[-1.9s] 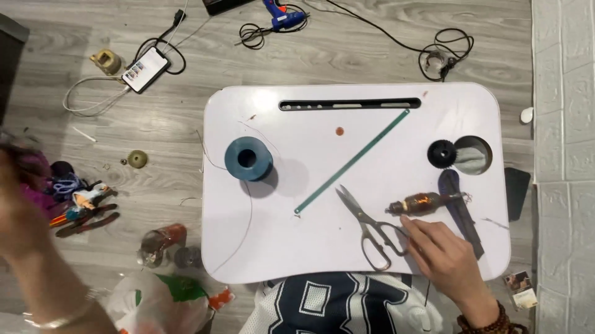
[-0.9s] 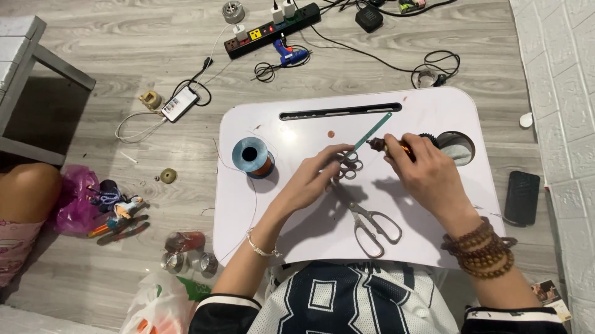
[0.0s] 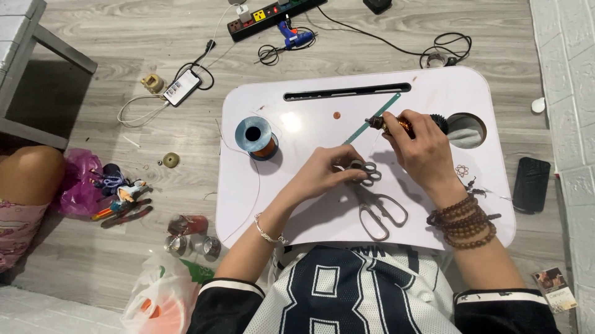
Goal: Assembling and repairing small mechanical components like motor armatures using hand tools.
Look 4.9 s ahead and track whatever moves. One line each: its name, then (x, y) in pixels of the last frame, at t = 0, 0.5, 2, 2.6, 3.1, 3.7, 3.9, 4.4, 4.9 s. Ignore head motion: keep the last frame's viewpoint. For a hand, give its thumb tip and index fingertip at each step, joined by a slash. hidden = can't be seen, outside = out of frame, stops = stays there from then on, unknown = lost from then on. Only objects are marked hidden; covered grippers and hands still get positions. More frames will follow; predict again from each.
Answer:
copper-wound motor armature: (402, 124) (388, 145) (390, 139) (381, 138) (365, 157) (368, 164) (380, 152) (376, 146) (364, 169)
flower-shaped cluster of metal rings: (364, 173) (356, 150) (360, 172) (367, 173) (329, 130) (335, 139) (353, 163) (359, 170) (336, 139)
left hand: (365, 177)/(364, 165) (349, 156)/(345, 148) (362, 174)/(364, 161) (364, 178)/(364, 166) (327, 129)/(325, 128) (342, 142)/(338, 130) (353, 166)/(356, 151) (358, 171)/(359, 163) (335, 137)/(332, 133)
right hand: (385, 131)/(386, 112) (374, 152)/(370, 134) (375, 143)/(372, 122) (367, 138)/(368, 122) (350, 161)/(348, 146) (354, 169)/(348, 152) (365, 155)/(362, 135) (361, 149)/(358, 129) (349, 180)/(352, 155)

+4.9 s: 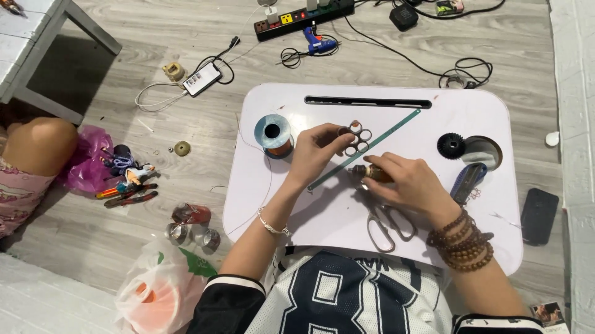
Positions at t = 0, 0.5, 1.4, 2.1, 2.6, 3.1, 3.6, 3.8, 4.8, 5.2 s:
copper-wound motor armature: (379, 173) (389, 166) (385, 167) (397, 161) (382, 172) (381, 181) (391, 161) (389, 170) (394, 159) (387, 161)
flower-shaped cluster of metal rings: (354, 140) (362, 161) (365, 167) (372, 174) (373, 160) (362, 153) (378, 184) (380, 169) (386, 192) (387, 182)
left hand: (354, 138)/(351, 134) (364, 163)/(364, 154) (369, 164)/(372, 162) (371, 173)/(369, 170) (367, 158)/(368, 150) (362, 153)/(362, 146) (376, 185)/(380, 177) (371, 173)/(376, 163) (376, 189)/(382, 182) (373, 182)/(384, 172)
right hand: (364, 182)/(368, 158) (386, 161)/(384, 150) (372, 167)/(376, 156) (397, 148)/(395, 148) (382, 163)/(383, 169) (373, 167)/(381, 167) (391, 153)/(393, 156) (383, 158)/(388, 163) (399, 145)/(397, 150) (391, 150)/(392, 152)

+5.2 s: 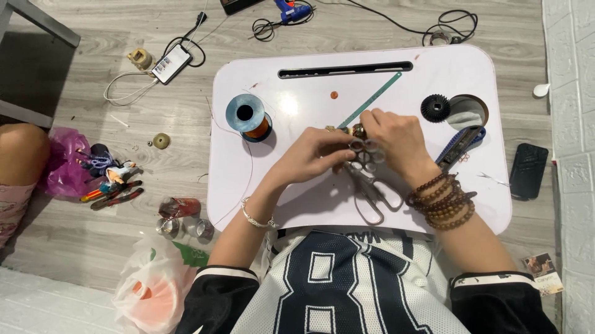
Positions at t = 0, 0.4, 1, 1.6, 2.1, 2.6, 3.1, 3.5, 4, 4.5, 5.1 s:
copper-wound motor armature: (368, 132) (354, 150) (353, 154) (364, 130) (360, 129) (353, 162) (360, 173) (381, 169) (368, 122) (362, 208) (373, 144)
flower-shaped cluster of metal rings: (366, 153) (346, 118) (341, 135) (359, 175) (362, 182) (338, 119) (319, 105) (322, 127) (354, 194) (323, 137) (356, 202)
left hand: (353, 154)/(363, 143) (333, 122)/(339, 113) (333, 135)/(338, 127) (350, 169)/(359, 164) (350, 179)/(360, 177) (328, 122)/(333, 109) (311, 106)/(316, 100) (317, 128)/(317, 120) (337, 187)/(351, 175) (312, 142)/(315, 131) (343, 196)/(356, 186)
right hand: (371, 121)/(372, 122) (358, 144)/(366, 146) (351, 143)/(358, 141) (341, 140)/(355, 131) (345, 135)/(351, 134) (345, 132)/(322, 157) (345, 186)/(340, 182) (368, 182)/(350, 172) (352, 130)/(344, 136) (345, 217)/(347, 204) (373, 145)/(371, 133)

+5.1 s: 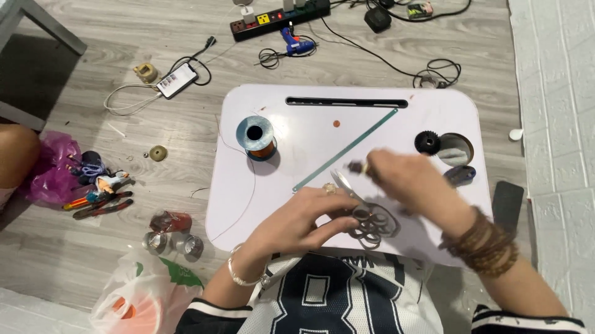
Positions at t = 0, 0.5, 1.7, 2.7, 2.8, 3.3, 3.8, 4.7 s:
copper-wound motor armature: (376, 172) (357, 225) (356, 212) (383, 182) (383, 182) (360, 208) (372, 231) (372, 156)
flower-shaped cluster of metal rings: (368, 225) (346, 168) (351, 178) (363, 225) (364, 228) (345, 167) (348, 171) (365, 216)
left hand: (356, 219)/(369, 209) (337, 174)/(341, 165) (340, 180)/(345, 172) (353, 226)/(360, 221) (351, 229)/(359, 226) (333, 174)/(338, 163) (339, 177)/(340, 171) (358, 211)/(358, 206)
right hand: (375, 173)/(375, 161) (360, 219)/(358, 215) (361, 214)/(364, 212) (378, 206)/(379, 192) (371, 208)/(371, 194) (341, 222)/(344, 207) (371, 242)/(379, 223) (357, 170)/(365, 156)

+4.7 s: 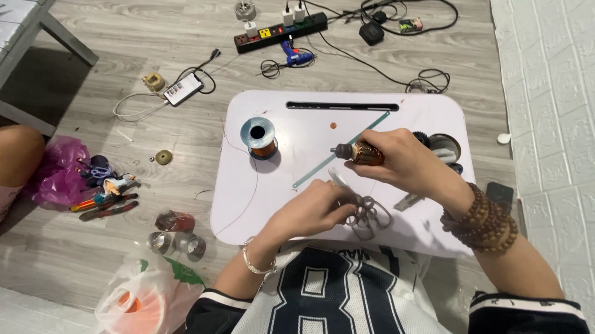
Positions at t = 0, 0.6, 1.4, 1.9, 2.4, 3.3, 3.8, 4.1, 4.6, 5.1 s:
copper-wound motor armature: (366, 153) (366, 138) (378, 150) (390, 149) (380, 153) (365, 181) (368, 185) (373, 197) (380, 209) (387, 209)
flower-shaped cluster of metal rings: (361, 212) (371, 213) (365, 224) (366, 231) (372, 223) (346, 174) (344, 157) (341, 162) (341, 166) (331, 163)
left hand: (354, 207)/(354, 204) (359, 208)/(364, 201) (355, 219)/(363, 216) (359, 222)/(361, 227) (362, 221)/(370, 218) (338, 176)/(344, 171) (337, 164)/(338, 155) (334, 164)/(336, 157) (337, 168)/(340, 160) (326, 166)/(328, 159)
right hand: (352, 167)/(360, 154) (353, 152)/(361, 137) (367, 142)/(365, 152) (369, 143)/(372, 147) (361, 150)/(364, 156) (362, 178)/(355, 174) (363, 185)/(360, 173) (368, 192)/(368, 184) (370, 209)/(376, 193) (387, 205)/(387, 194)

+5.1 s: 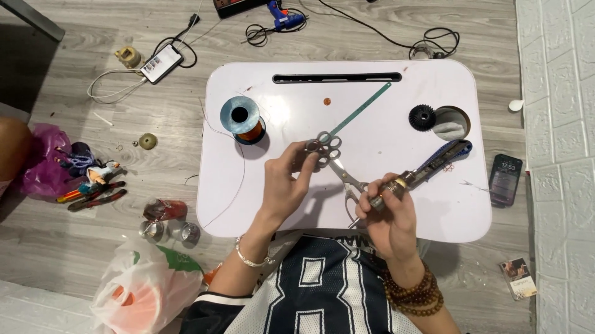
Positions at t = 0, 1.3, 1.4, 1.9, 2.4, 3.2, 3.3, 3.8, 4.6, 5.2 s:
copper-wound motor armature: (387, 195) (369, 231) (377, 227) (420, 151) (421, 147) (382, 163) (383, 161) (378, 167) (379, 180) (394, 169)
flower-shaped cluster of metal rings: (324, 149) (335, 150) (339, 158) (352, 201) (351, 192) (345, 185) (344, 186) (355, 192) (322, 216) (333, 223)
left hand: (317, 153)/(320, 145) (325, 162)/(327, 146) (329, 168)/(336, 153) (344, 194)/(353, 192) (344, 189)/(354, 182) (335, 179)/(347, 173) (341, 186)/(352, 178) (345, 194)/(355, 189) (309, 211)/(320, 206) (324, 222)/(332, 214)
right hand: (386, 192)/(387, 179) (379, 229)/(371, 219) (389, 221)/(379, 214) (436, 142)/(422, 130) (443, 145)/(430, 129) (396, 161)/(390, 148) (398, 161)/(392, 149) (394, 164)/(388, 155) (395, 171)/(380, 164) (411, 167)/(394, 157)

